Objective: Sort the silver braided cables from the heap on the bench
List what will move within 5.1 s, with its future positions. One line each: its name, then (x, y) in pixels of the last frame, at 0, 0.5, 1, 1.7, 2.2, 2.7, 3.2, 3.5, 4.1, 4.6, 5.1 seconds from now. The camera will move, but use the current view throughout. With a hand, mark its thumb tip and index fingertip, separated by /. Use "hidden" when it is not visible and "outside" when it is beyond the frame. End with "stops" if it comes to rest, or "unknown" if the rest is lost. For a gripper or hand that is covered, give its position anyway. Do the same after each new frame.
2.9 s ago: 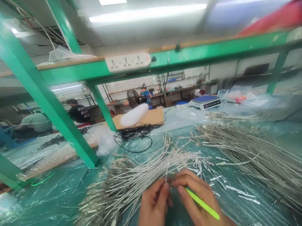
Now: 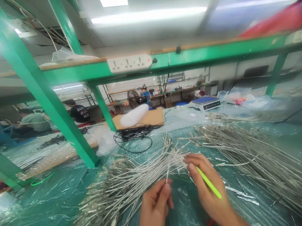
neon yellow-green pen-shaped tool: (208, 181) (197, 206) (197, 195) (193, 184) (194, 180) (203, 171) (197, 181) (195, 185) (203, 208) (198, 186) (196, 183)
silver braided cable: (167, 179) (165, 178) (167, 180) (169, 181) (171, 181) (178, 189) (167, 179) (171, 182) (162, 178) (166, 178) (172, 183)
left hand: (170, 183)/(173, 183) (168, 182)/(173, 185) (170, 184)/(173, 185) (172, 186)/(176, 187) (173, 187)/(178, 191) (179, 196)/(185, 206) (166, 182)/(172, 185) (174, 187)/(175, 192) (167, 181)/(166, 183) (165, 181)/(171, 184) (172, 189)/(174, 190)
right hand: (191, 169)/(185, 166) (179, 192)/(170, 194) (182, 183)/(172, 179) (174, 182)/(173, 179) (173, 178)/(177, 186) (182, 165)/(184, 171) (176, 176)/(176, 179) (173, 181)/(177, 186) (177, 191)/(177, 196) (177, 174)/(179, 184) (174, 179)/(179, 188)

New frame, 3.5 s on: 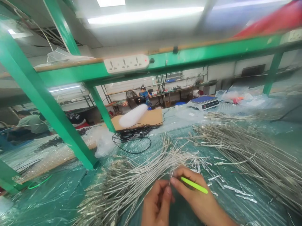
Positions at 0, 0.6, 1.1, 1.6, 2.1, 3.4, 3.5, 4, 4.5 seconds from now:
neon yellow-green pen-shaped tool: (194, 185) (201, 208) (197, 185) (195, 182) (206, 169) (202, 191) stops
silver braided cable: (170, 182) (161, 178) (164, 178) (171, 183) (171, 185) (164, 179) stops
left hand: (173, 188)/(174, 192) (166, 181)/(165, 184) (164, 182)/(170, 184) (171, 189)/(173, 190) (169, 188)/(175, 194) (165, 182)/(168, 188) stops
right hand: (172, 181)/(175, 187) (176, 192)/(175, 196) (176, 174)/(177, 184) (173, 179)/(177, 188) (184, 161)/(184, 167) (178, 182)/(175, 192) stops

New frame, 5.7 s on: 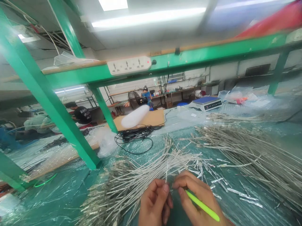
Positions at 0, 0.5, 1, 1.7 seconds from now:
silver braided cable: (166, 180) (165, 179) (166, 179) (158, 177)
left hand: (167, 184)/(169, 190) (165, 184)/(169, 190) (165, 183)/(169, 189) (164, 181)/(163, 182)

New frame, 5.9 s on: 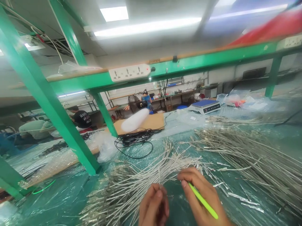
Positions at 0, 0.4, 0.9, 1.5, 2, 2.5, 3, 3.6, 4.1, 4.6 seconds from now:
neon yellow-green pen-shaped tool: (203, 200) (202, 203) (198, 215) (198, 215) (192, 220) (196, 217) (197, 216) (189, 220) (196, 217) (200, 213)
silver braided cable: (160, 185) (159, 183) (163, 184) (165, 186) (168, 190) (164, 185) (165, 186) (170, 193) (167, 186) (171, 193)
left hand: (161, 188)/(166, 195) (162, 191)/(164, 195) (164, 190)/(165, 192) (165, 191)/(167, 193) (166, 193)/(167, 195) (164, 190)/(166, 191) (166, 191)/(167, 194) (173, 199)/(170, 200) (169, 190)/(168, 193) (176, 195)/(174, 203)
right hand: (185, 184)/(179, 183) (183, 189)/(177, 191) (180, 202)/(174, 206) (182, 201)/(174, 205) (176, 212)/(170, 214) (180, 205)/(174, 208) (180, 204)/(174, 208) (175, 216)/(168, 217) (179, 208)/(173, 210) (181, 197)/(173, 197)

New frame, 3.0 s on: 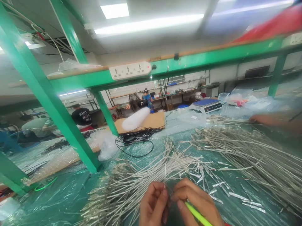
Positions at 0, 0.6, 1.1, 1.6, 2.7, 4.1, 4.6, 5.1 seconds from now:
neon yellow-green pen-shaped tool: (198, 215) (189, 219) (197, 217) (201, 213) (193, 194) (199, 190) (202, 185) (202, 182)
silver braided cable: (165, 185) (170, 192) (167, 185) (172, 192) (169, 188) (177, 197) (166, 185) (166, 185)
left hand: (167, 190)/(167, 193) (173, 199)/(171, 199) (169, 189)/(168, 192) (177, 194)/(174, 202) (171, 192)/(168, 196) unknown
right hand: (180, 203)/(175, 207) (175, 215)/(168, 216) (180, 207)/(173, 209) (182, 196)/(174, 196) (174, 193)/(173, 190) (182, 200)/(177, 199) (181, 184)/(183, 190) (182, 178)/(187, 186)

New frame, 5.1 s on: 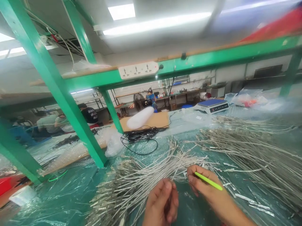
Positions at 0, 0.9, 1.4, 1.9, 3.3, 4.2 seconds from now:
neon yellow-green pen-shaped tool: (208, 180) (201, 188) (205, 192) (195, 207) (193, 205) (197, 201)
silver braided cable: (172, 181) (183, 187) (179, 184) (176, 186) (166, 178) (157, 175)
right hand: (187, 175)/(193, 183) (184, 197)/(181, 189) (181, 184)/(186, 194) (178, 195)/(182, 204) (182, 199)/(173, 181) (181, 197)/(177, 174)

